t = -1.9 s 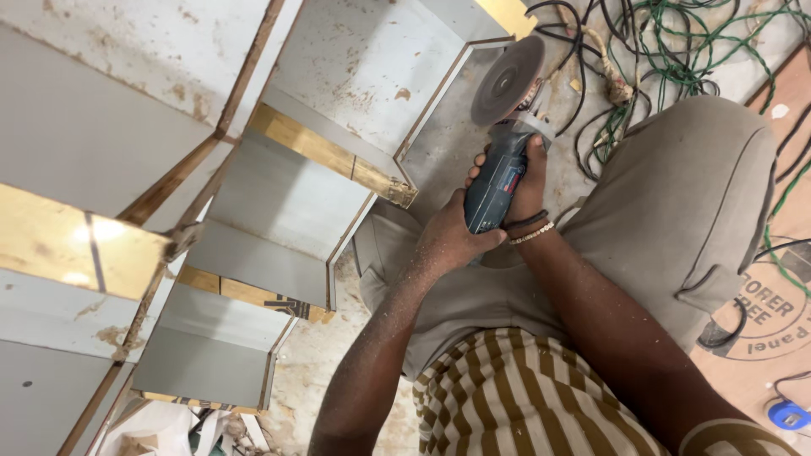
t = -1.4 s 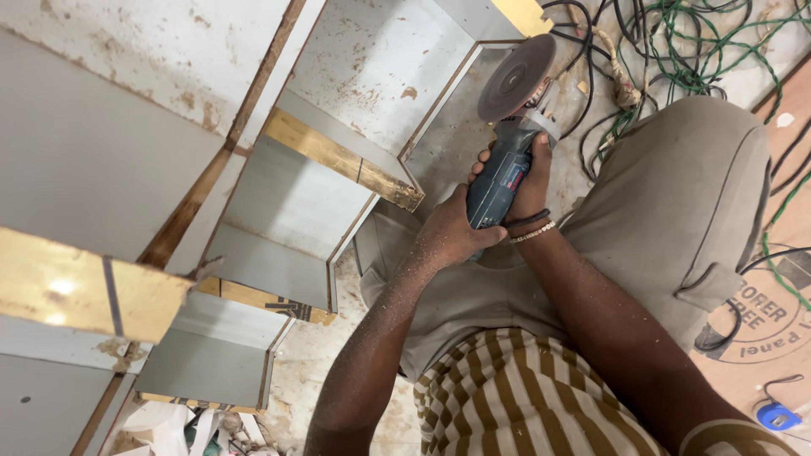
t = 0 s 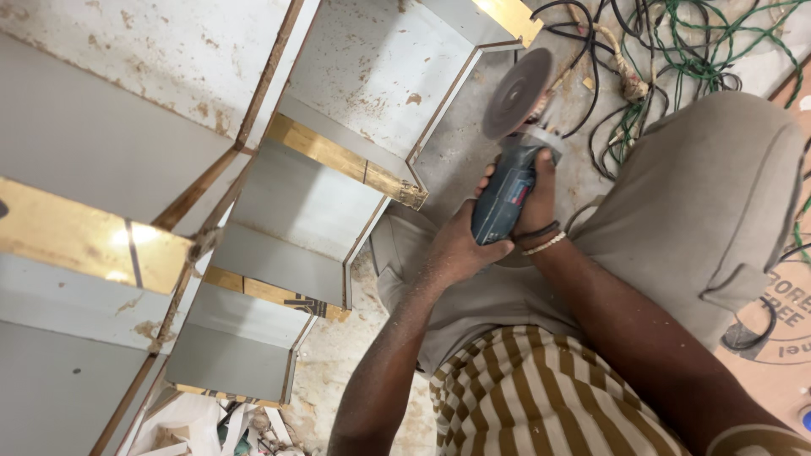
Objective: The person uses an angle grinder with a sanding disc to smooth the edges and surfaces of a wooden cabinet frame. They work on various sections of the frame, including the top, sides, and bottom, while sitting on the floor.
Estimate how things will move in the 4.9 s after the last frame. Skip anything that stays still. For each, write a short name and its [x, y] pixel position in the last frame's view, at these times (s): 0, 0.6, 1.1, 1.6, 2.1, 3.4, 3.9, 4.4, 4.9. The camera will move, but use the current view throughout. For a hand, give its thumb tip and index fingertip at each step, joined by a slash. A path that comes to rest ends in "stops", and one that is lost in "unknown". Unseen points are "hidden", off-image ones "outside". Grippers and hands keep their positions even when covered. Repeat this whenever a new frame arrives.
blue angle grinder with sanding disc: [517, 160] [516, 187] [429, 160] [443, 134] [442, 123] [433, 123] [432, 120] [427, 127] [437, 163]
left hand: [511, 249]/[482, 211] [526, 269]/[510, 246] [452, 250]/[417, 223] [431, 213]/[404, 182] [426, 202]/[400, 167] [423, 198]/[394, 162] [431, 199]/[399, 160] [423, 202]/[395, 171] [438, 237]/[416, 202]
right hand: [553, 151]/[498, 160] [509, 196]/[489, 189] [407, 187]/[404, 180] [422, 155]/[411, 140] [427, 143]/[412, 127] [415, 140]/[401, 126] [410, 138]/[399, 127] [406, 147]/[396, 135] [422, 176]/[409, 162]

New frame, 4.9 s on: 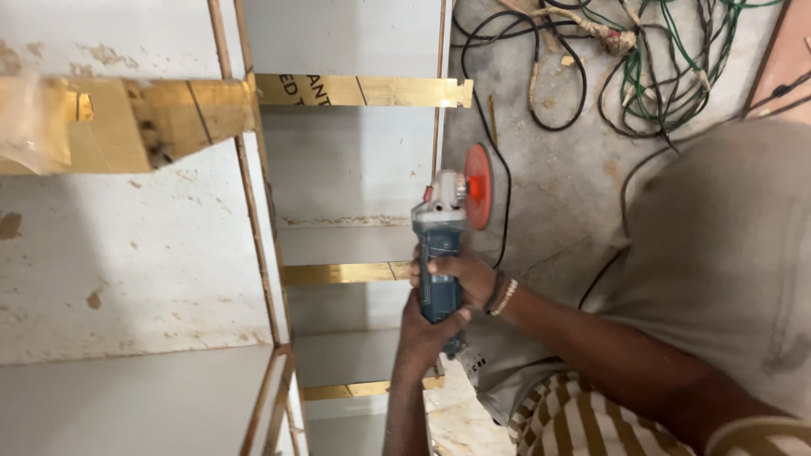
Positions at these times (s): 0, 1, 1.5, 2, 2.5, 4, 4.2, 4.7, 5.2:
blue angle grinder with sanding disc: [440, 241] [420, 198] [416, 194] [416, 194] [417, 195] [418, 198] [418, 195] [418, 196] [417, 231]
left hand: [467, 308]/[438, 279] [440, 268]/[430, 254] [438, 265]/[427, 251] [438, 265]/[427, 251] [438, 263]/[428, 251] [441, 266]/[430, 253] [441, 264]/[431, 251] [443, 264]/[430, 251] [443, 293]/[419, 271]
right hand: [429, 263]/[417, 249] [402, 223]/[406, 214] [399, 221]/[403, 211] [400, 220]/[403, 212] [402, 220]/[403, 213] [403, 224]/[405, 218] [404, 221]/[405, 216] [405, 221]/[407, 215] [401, 264]/[408, 242]

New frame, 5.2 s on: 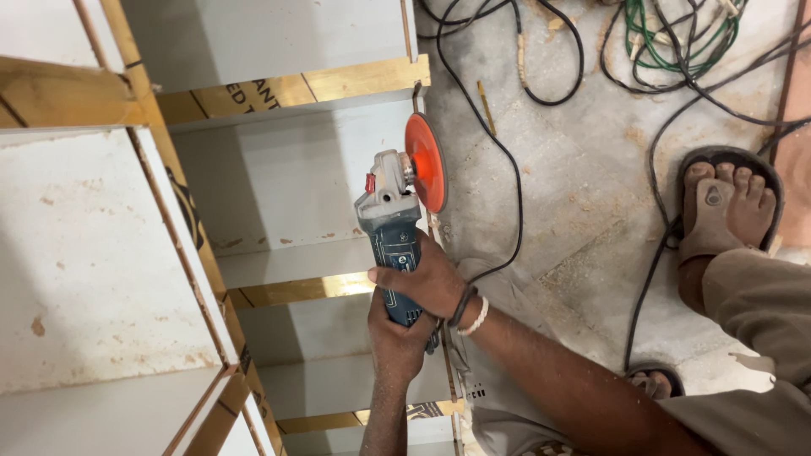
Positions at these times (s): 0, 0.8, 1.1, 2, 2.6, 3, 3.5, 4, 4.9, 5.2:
blue angle grinder with sanding disc: [394, 238] [435, 225] [464, 205] [475, 177] [471, 175] [469, 174] [469, 174] [471, 171] [499, 163] [499, 162]
left hand: [434, 306]/[408, 283] [446, 302]/[418, 283] [494, 296]/[461, 264] [509, 277]/[474, 254] [501, 276]/[466, 252] [499, 276]/[464, 251] [497, 277]/[461, 249] [498, 277]/[462, 246] [520, 270]/[478, 233] [524, 269]/[483, 234]
right hand: [373, 275]/[386, 250] [422, 249]/[413, 233] [456, 224]/[442, 226] [477, 199]/[456, 203] [475, 195]/[453, 200] [472, 194]/[450, 199] [470, 194]/[450, 199] [472, 192]/[451, 196] [512, 181]/[476, 175] [524, 164]/[480, 166]

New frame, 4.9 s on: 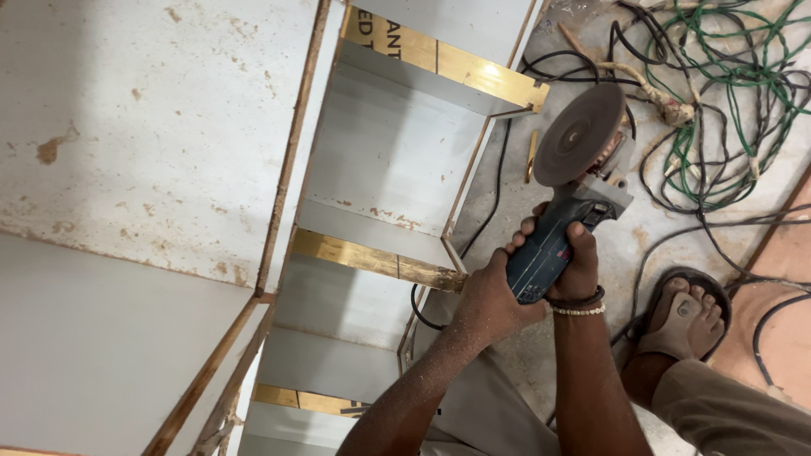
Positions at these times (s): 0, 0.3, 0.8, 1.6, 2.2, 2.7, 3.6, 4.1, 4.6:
blue angle grinder with sanding disc: [568, 206] [568, 206] [535, 210] [528, 214] [526, 210] [525, 207] [610, 216] [700, 225] [745, 202]
left hand: [544, 307]/[508, 260] [549, 308]/[514, 263] [525, 312]/[494, 269] [515, 311]/[488, 270] [515, 312]/[486, 267] [512, 308]/[483, 264] [566, 293]/[540, 259] [519, 156]/[533, 92] [470, 276]/[446, 243]
right hand: [582, 227]/[539, 208] [598, 217]/[545, 202] [563, 219]/[513, 214] [552, 226]/[507, 217] [555, 215]/[508, 217] [554, 209]/[506, 213] [637, 225]/[587, 206] [741, 232]/[675, 209] [803, 212]/[716, 186]

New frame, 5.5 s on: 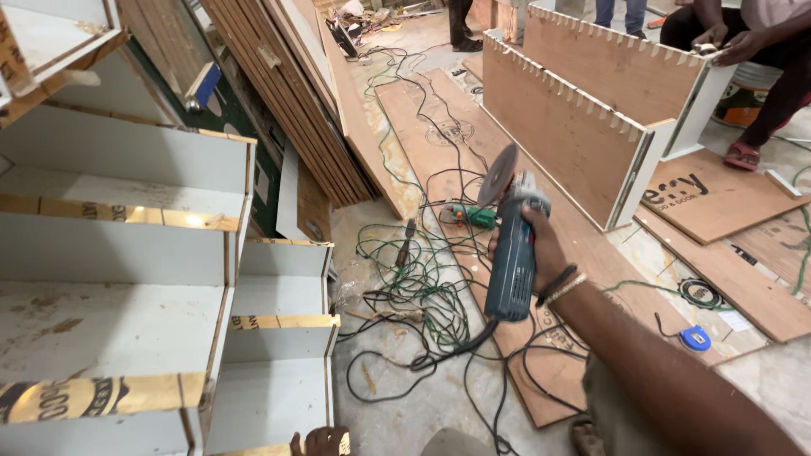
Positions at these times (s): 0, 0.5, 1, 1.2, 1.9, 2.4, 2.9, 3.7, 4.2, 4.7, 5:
blue angle grinder with sanding disc: [516, 231] [507, 262] [470, 268] [457, 273] [491, 297] [472, 303] [421, 295] [431, 344] [424, 326] [444, 309] [456, 299]
right hand: [526, 210]/[503, 226] [512, 239]/[491, 258] [472, 248]/[458, 271] [457, 257]/[445, 275] [468, 261]/[460, 270] [448, 278]/[444, 283] [422, 277]/[416, 300] [406, 317]/[403, 338] [407, 305]/[405, 322] unknown

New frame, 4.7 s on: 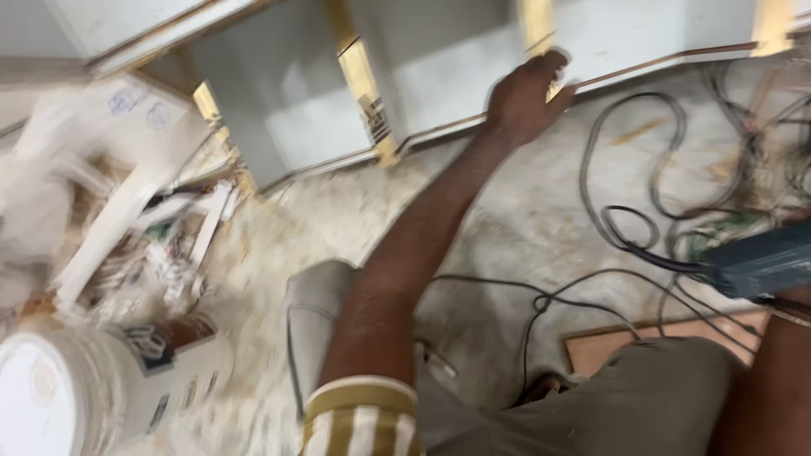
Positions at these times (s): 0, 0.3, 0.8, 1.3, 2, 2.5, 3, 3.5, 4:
blue angle grinder with sanding disc: [780, 249] [809, 275] [722, 281] [674, 424] [706, 355] [667, 305] outside [534, 311] [561, 226]
left hand: [569, 85]/[559, 61] [536, 94]/[565, 63] [536, 108]/[565, 71] [536, 113]/[561, 71] [553, 124]/[567, 62] [566, 309]/[561, 311] outside [433, 359]/[472, 338] [477, 279]/[518, 254]

